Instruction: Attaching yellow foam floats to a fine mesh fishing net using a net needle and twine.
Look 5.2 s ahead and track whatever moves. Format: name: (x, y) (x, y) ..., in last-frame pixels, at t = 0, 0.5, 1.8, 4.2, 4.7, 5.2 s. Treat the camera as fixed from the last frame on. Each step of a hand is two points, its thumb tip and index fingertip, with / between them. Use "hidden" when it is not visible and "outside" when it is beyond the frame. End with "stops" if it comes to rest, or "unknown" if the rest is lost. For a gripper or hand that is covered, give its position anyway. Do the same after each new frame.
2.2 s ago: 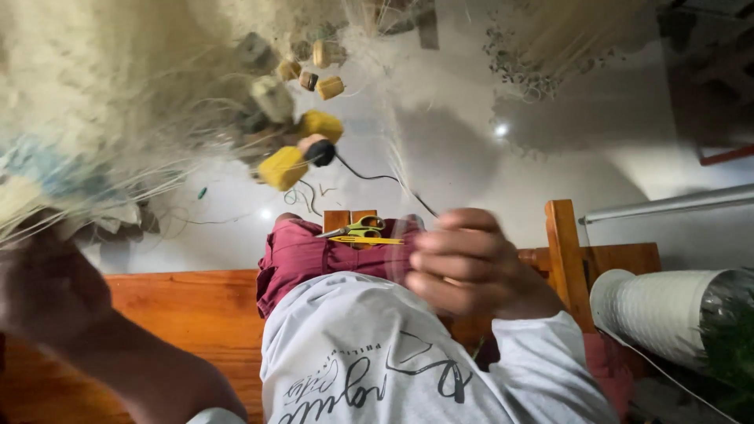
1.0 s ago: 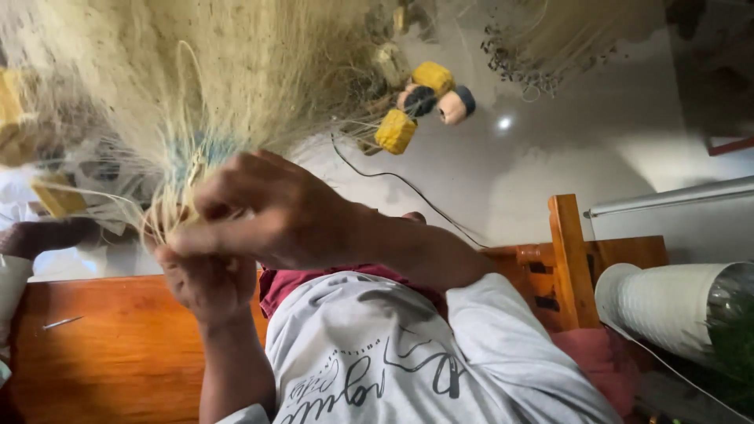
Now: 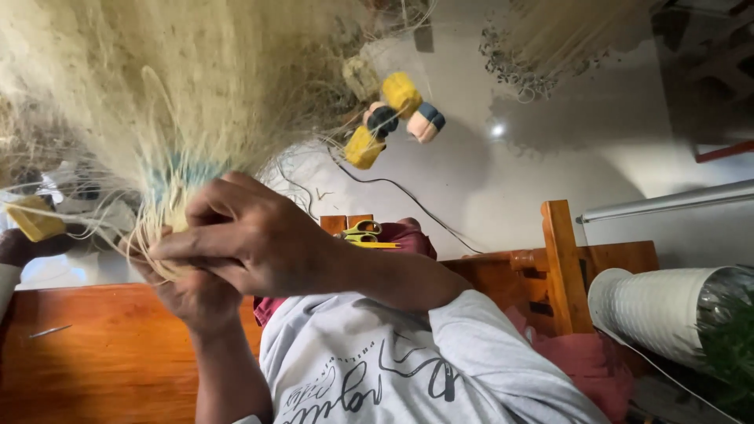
fine mesh fishing net with floats: (183, 94) (131, 124) (155, 124) outside (3, 136) (81, 125)
left hand: (188, 285)/(149, 236) (103, 292)/(28, 276) (180, 228)/(123, 205) unknown
right hand: (190, 260)/(165, 253) (461, 3)/outside (289, 246)/(269, 262) (431, 36)/(439, 20) (392, 53)/(399, 40) (639, 217)/(626, 216)

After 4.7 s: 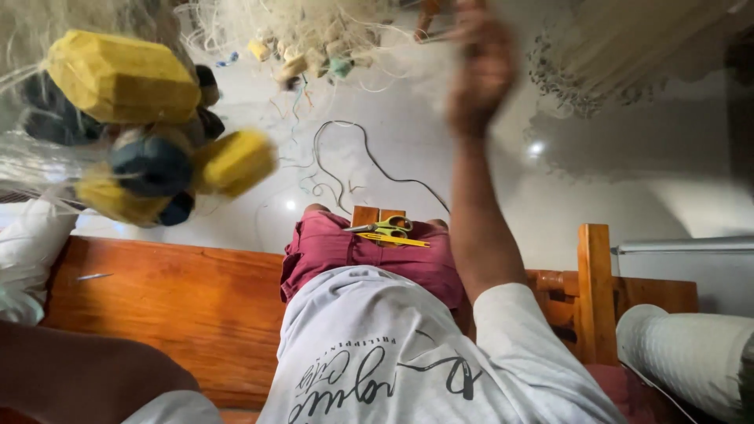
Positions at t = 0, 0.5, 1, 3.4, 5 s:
fine mesh fishing net with floats: (82, 82) (160, 76) (216, 58) (24, 88) (113, 66)
right hand: (459, 41)/(470, 27) (724, 239)/(704, 237) (716, 307)/outside (357, 23)/(362, 6) (463, 79)/(467, 71)

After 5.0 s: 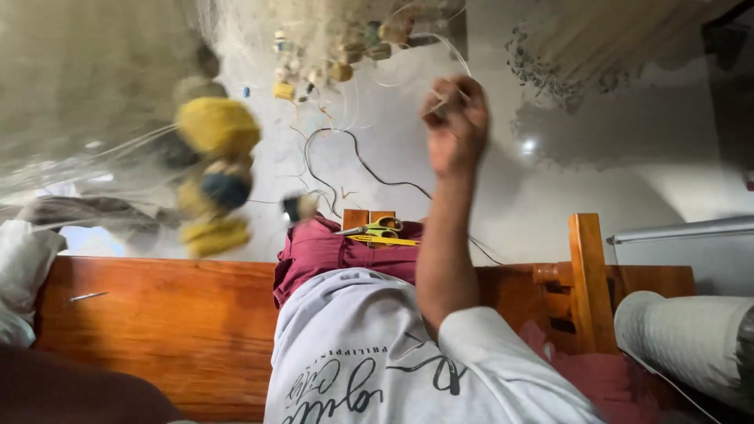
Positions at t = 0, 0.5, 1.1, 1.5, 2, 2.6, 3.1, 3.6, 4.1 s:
fine mesh fishing net with floats: (100, 94) (126, 92) (139, 90) (136, 86) (135, 89) (128, 87) (235, 101) (273, 100) (260, 90)
right hand: (453, 88)/(457, 80) (519, 130)/(535, 107) (522, 159)/(522, 143) (493, 173)/(499, 151) (508, 173)/(511, 168) (570, 191)/(574, 189) (310, 260)/(300, 272) (275, 242)/(258, 244) (256, 241)/(243, 242)

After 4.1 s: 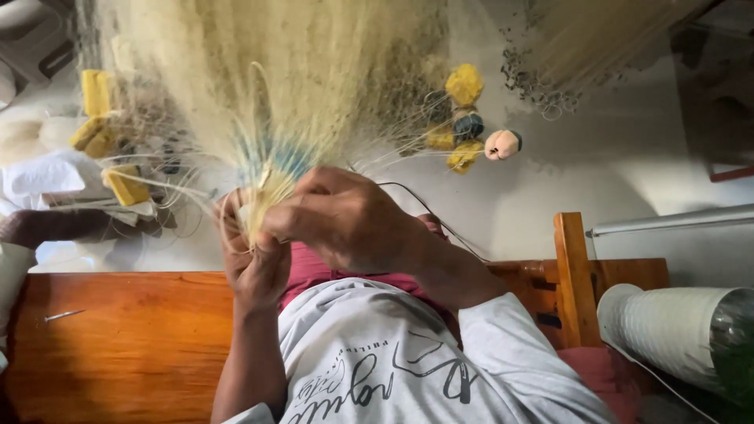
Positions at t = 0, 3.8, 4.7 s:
fine mesh fishing net with floats: (277, 82) (128, 102) (276, 79)
left hand: (265, 238)/(246, 206) (29, 235)/(35, 243) (245, 218)/(224, 177)
right hand: (278, 227)/(264, 227) (681, 308)/(640, 302) (253, 218)/(236, 221)

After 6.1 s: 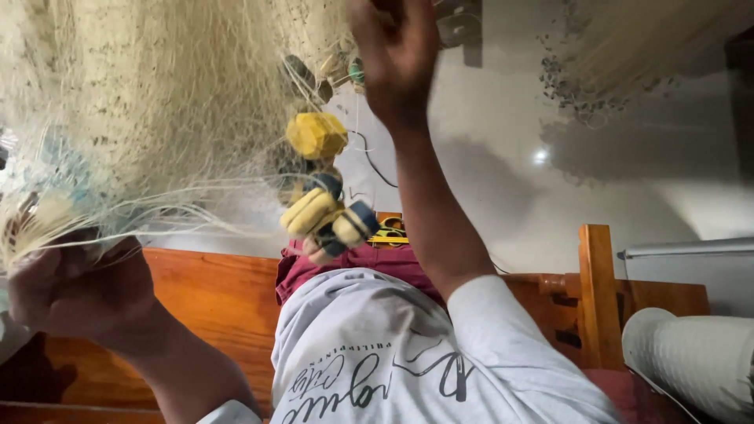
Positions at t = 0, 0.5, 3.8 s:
fine mesh fishing net with floats: (135, 106) (108, 95) (239, 74)
left hand: (46, 256)/(30, 223) outside/(2, 250) unknown
right hand: (355, 9)/outside outside/(478, 11) (649, 295)/(684, 313)

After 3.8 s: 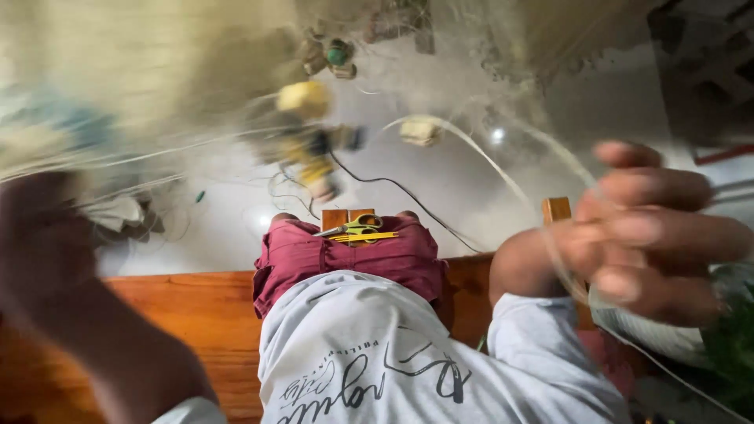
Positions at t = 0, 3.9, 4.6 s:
fine mesh fishing net with floats: (124, 82) (120, 50) (228, 69)
right hand: (578, 258)/(608, 271) (457, 262)/(463, 287) (253, 196)/(242, 190)

